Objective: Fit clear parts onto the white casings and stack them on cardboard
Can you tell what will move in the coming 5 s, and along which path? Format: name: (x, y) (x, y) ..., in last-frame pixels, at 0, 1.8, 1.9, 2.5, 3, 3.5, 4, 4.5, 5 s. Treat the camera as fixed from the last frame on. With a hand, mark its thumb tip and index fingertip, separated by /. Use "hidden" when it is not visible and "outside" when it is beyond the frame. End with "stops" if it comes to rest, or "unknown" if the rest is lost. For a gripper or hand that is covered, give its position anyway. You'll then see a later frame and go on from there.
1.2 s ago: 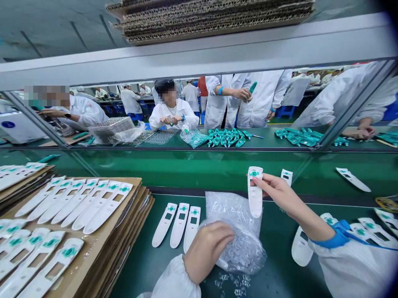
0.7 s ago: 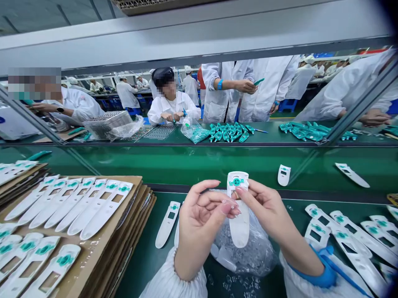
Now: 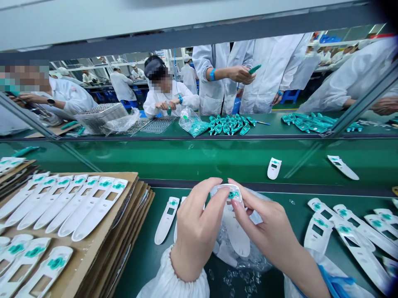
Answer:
white casing with teal button: (235, 219) outside (46, 294) stops
white casing with teal button: (274, 168) hidden (257, 168) (276, 204) (251, 214) (240, 213) (236, 219) (238, 213) (238, 218)
left hand: (223, 198)/(228, 191) outside/(57, 289) (194, 295)/(198, 292) (242, 221)/(244, 221) (229, 197)/(235, 192) (214, 196)/(226, 183) (223, 204)/(237, 200) (214, 198)/(226, 182) (220, 195)/(227, 192)

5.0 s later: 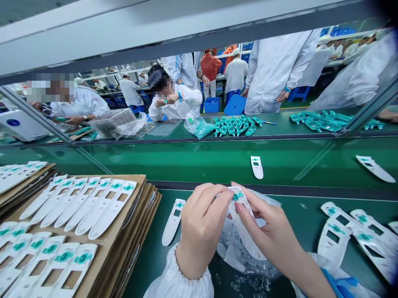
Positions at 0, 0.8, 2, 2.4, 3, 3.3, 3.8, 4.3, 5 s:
white casing with teal button: (245, 222) (247, 221) (199, 216) outside (165, 265) stops
white casing with teal button: (257, 166) (257, 166) (257, 166) (217, 169) (232, 166) (274, 207) (254, 208) (251, 227) (249, 235)
left hand: (226, 198)/(233, 195) (231, 205)/(241, 202) (185, 200)/(188, 194) (171, 268)/(170, 272) (243, 237)/(247, 241) (241, 238)/(250, 239) (245, 219)/(238, 184) (232, 202)/(244, 197) (235, 204)/(246, 197)
right hand: (239, 205)/(229, 184) (241, 205)/(229, 185) (226, 189)/(218, 172) (217, 161)/(220, 159) (229, 149)/(228, 154) (271, 184)/(264, 194) (254, 184)/(248, 197) (248, 201)/(236, 184) (244, 205)/(232, 185)

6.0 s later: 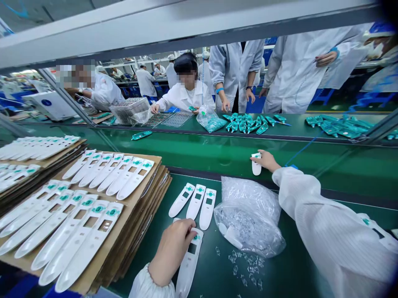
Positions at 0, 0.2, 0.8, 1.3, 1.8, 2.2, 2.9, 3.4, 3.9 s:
white casing with teal button: (256, 164) (257, 161) (277, 180) (274, 187) (259, 192) (252, 189) (250, 194) (252, 193) (254, 194)
left hand: (192, 233)/(195, 234) (215, 220)/(221, 223) (245, 223)/(249, 224) (249, 198)/(247, 184) (249, 189)/(260, 183) (232, 178)/(245, 171) (235, 180)/(243, 177) (236, 181)/(246, 177) (238, 181)/(246, 180)
right hand: (252, 154)/(254, 153) (251, 151)/(253, 153) (265, 159)/(256, 162) (260, 167)/(252, 166) (245, 176)/(238, 179) (243, 180)/(235, 164) (239, 185)/(232, 167) (239, 185)/(235, 165) (241, 185)/(236, 164)

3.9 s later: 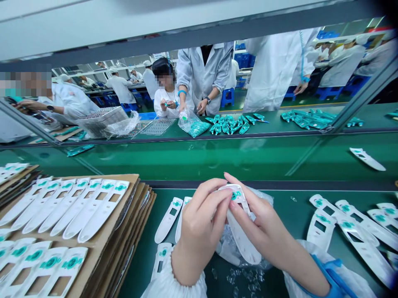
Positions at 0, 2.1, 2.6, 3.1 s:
white casing with teal button: (243, 223) hidden hidden (196, 258)

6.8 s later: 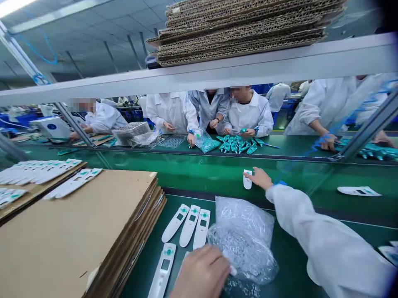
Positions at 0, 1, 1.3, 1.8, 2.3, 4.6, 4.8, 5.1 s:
white casing with teal button: (248, 179) (253, 210) (248, 219) (240, 231) (237, 237) (87, 186) stops
white casing with teal button: (359, 191) (359, 191) (359, 191) (359, 191) (359, 191) (257, 182) (249, 183) (253, 180)
left hand: (223, 273)/(229, 275) (231, 204)/(234, 196) (224, 197)/(225, 194) (219, 199)/(226, 194) (220, 196)/(223, 197) unknown
right hand: (245, 173)/(249, 171) (239, 193)/(240, 202) (231, 195)/(227, 199) (225, 205)/(218, 192) (224, 209)/(220, 193) (252, 171)/(254, 168) (245, 174)/(243, 169) (247, 170)/(247, 171)

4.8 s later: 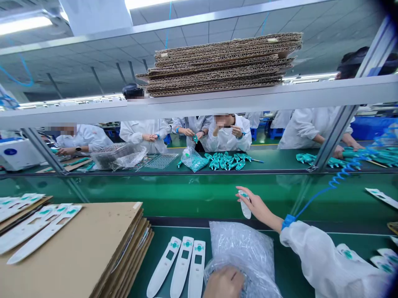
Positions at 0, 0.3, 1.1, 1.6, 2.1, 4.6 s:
white casing with teal button: (245, 204) (249, 202) (261, 240) (254, 237) (235, 257) (73, 232)
left hand: (233, 282)/(240, 285) (234, 288)/(242, 289) (235, 242)/(230, 236) (236, 232)/(238, 232) (222, 230)/(228, 227) outside
right hand: (240, 194)/(237, 188) (241, 191)/(241, 191) (246, 220)/(241, 218) (241, 219)/(237, 209) (227, 236)/(218, 219) unknown

